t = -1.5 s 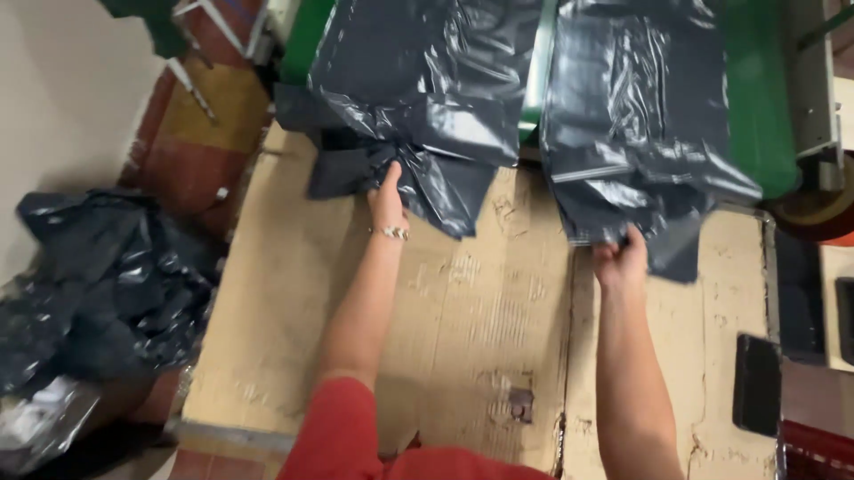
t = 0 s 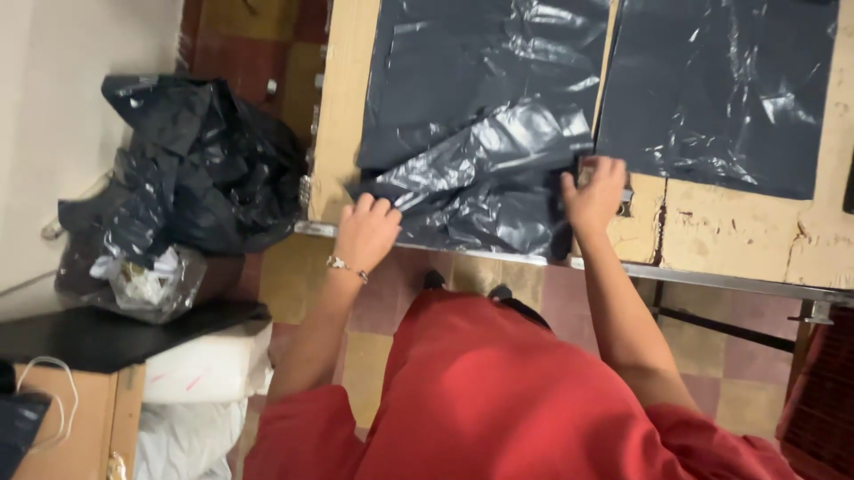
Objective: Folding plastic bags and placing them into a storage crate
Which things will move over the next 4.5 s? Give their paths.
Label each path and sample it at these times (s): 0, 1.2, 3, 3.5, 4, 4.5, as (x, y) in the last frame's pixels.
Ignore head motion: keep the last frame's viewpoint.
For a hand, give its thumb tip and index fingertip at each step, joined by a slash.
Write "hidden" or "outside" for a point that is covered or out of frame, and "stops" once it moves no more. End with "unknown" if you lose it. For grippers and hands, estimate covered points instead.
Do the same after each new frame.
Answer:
black plastic bag: (480, 113) (483, 100) (497, 166) (485, 64) (488, 46) (485, 58)
left hand: (398, 219)/(396, 218) (474, 179)/(464, 125) unknown
right hand: (563, 176)/(584, 165) (543, 170)/(582, 164) (661, 266)/(660, 260) outside (574, 86)/(597, 86) (584, 166)/(603, 151)

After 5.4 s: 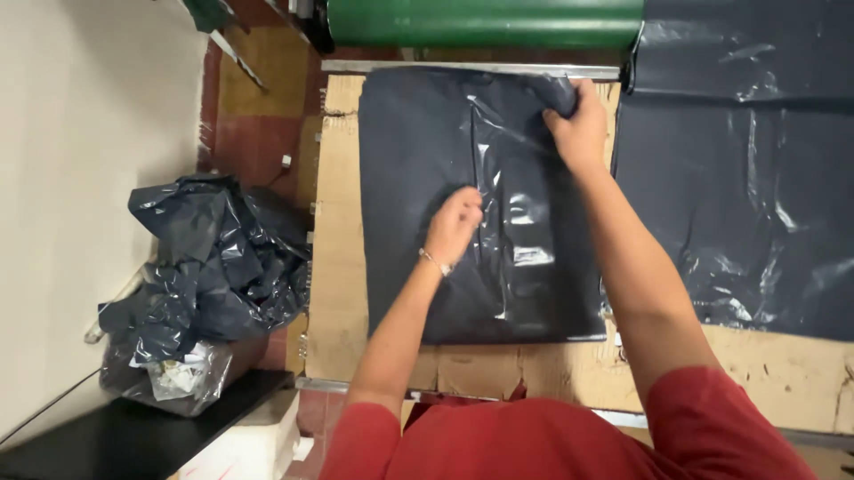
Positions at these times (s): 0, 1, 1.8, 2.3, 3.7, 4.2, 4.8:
black plastic bag: (480, 207) (469, 265) (491, 284) (432, 302) (430, 317) stops
black plastic bag: (741, 160) (741, 160) (741, 160) (765, 241) outside (722, 220) (744, 214)
left hand: (466, 205)/(479, 197) (432, 287)/(410, 242) (416, 257)/(420, 256) (549, 297)/(541, 257) outside (623, 163)/(604, 161) (701, 192)/(677, 161)
right hand: (550, 114)/(564, 96) (502, 247)/(524, 210) (527, 347)/(512, 340) (814, 310)/(839, 315) outside outside (838, 121)/outside

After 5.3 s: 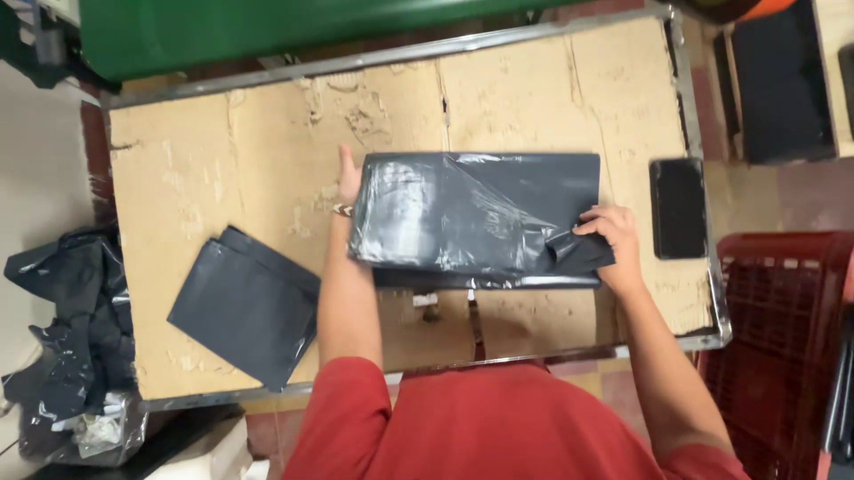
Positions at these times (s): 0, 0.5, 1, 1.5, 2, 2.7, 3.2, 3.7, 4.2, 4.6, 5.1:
black plastic bag: (478, 217) (480, 223) (513, 260) (538, 239) (468, 260) (279, 283) (247, 302) (254, 305) (641, 423) outside hidden
left hand: (348, 156)/(393, 155) (414, 291)/(415, 266) (489, 268)/(487, 271) (489, 211)/(468, 198) (335, 280)/(325, 248) (148, 282)/(174, 266) (200, 281)/(170, 261) (228, 272)/(216, 254) outside (524, 316)/(530, 300) (263, 132)/(272, 139)
right hand: (572, 234)/(575, 228) (570, 287)/(564, 251) (493, 332)/(487, 320) (555, 278)/(554, 291) (518, 263)/(524, 242) (329, 308)/(341, 296) (262, 350)/(248, 323) (259, 354)/(276, 298) outside/(698, 471) outside (481, 174)/(480, 168)

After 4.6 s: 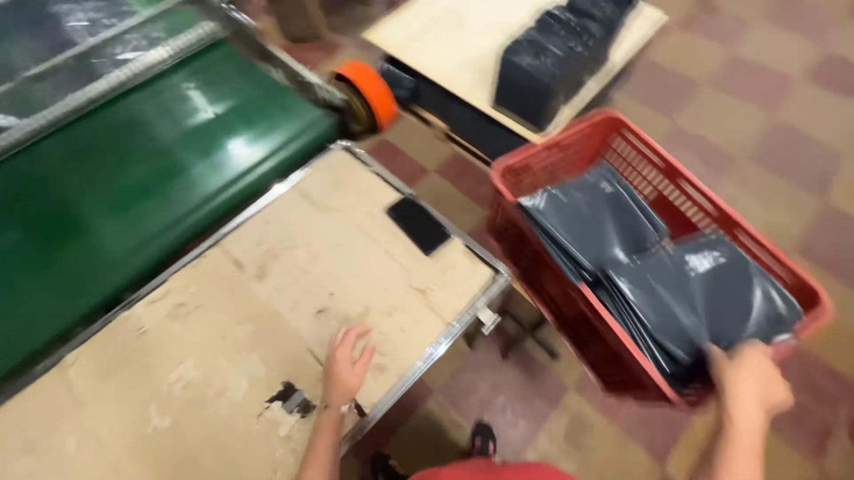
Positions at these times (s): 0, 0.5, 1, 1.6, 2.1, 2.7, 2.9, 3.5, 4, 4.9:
black plastic bag: hidden outside outside outside outside outside outside outside outside (58, 444)
left hand: (369, 343)/(368, 330) (121, 368)/(133, 370) (53, 344)/(80, 333) outside outside outside outside outside outside outside
right hand: (708, 339)/(730, 354) (293, 280)/(294, 278) (217, 200)/(233, 218) (217, 380)/(203, 411) (253, 405)/(254, 397) (270, 409)/(276, 409) (270, 409)/(277, 409) (226, 465)/(225, 424) outside (177, 327)/(184, 315)

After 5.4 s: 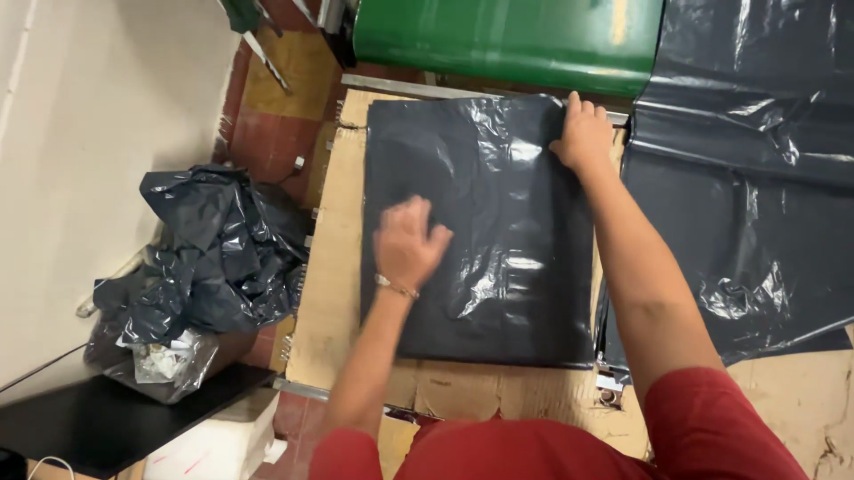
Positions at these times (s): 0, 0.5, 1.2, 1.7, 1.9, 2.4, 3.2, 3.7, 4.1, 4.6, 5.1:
black plastic bag: (478, 229) (472, 294) (473, 315) (495, 335) (493, 338) (461, 333) stops
black plastic bag: (741, 180) (741, 180) (741, 180) (741, 180) (741, 180) (712, 183) (809, 477) (654, 271) (646, 254) (662, 255) (669, 310)
left hand: (438, 228)/(417, 200) (397, 257)/(399, 229) (406, 371)/(399, 368) (421, 292)/(421, 283) (425, 302)/(417, 293) (670, 392)/(693, 344) outside (654, 192)/(649, 204) (595, 201)/(574, 201) (756, 317)/(750, 278) (591, 221)/(644, 238)
right hand: (553, 148)/(574, 98) (577, 288)/(561, 292) (438, 390)/(429, 354) (527, 379)/(511, 374) (543, 384)/(520, 377) outside outside outside (839, 227)/(845, 225) (814, 214)/(853, 210) outside

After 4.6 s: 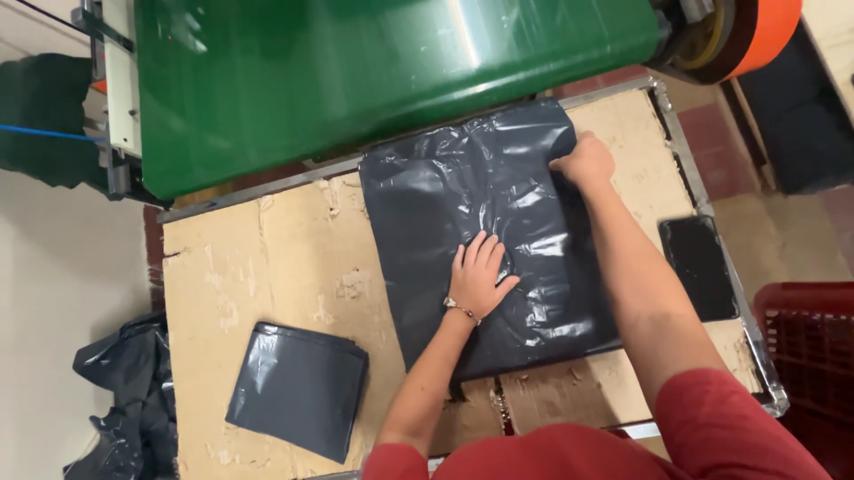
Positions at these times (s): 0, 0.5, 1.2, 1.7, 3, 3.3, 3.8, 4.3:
black plastic bag: (487, 240) (496, 293) (505, 313) (552, 349) (281, 393) (296, 396) outside outside
left hand: (520, 273)/(503, 242) (377, 247)/(431, 241) (457, 389)/(456, 378) (546, 392)/(531, 386) (244, 377)/(223, 384) (272, 362)/(260, 359) outside outside
right hand: (549, 164)/(580, 147) (583, 244)/(589, 228) (521, 379)/(506, 347) (538, 432)/(520, 406) (346, 394)/(346, 384) (345, 408)/(356, 384) outside outside

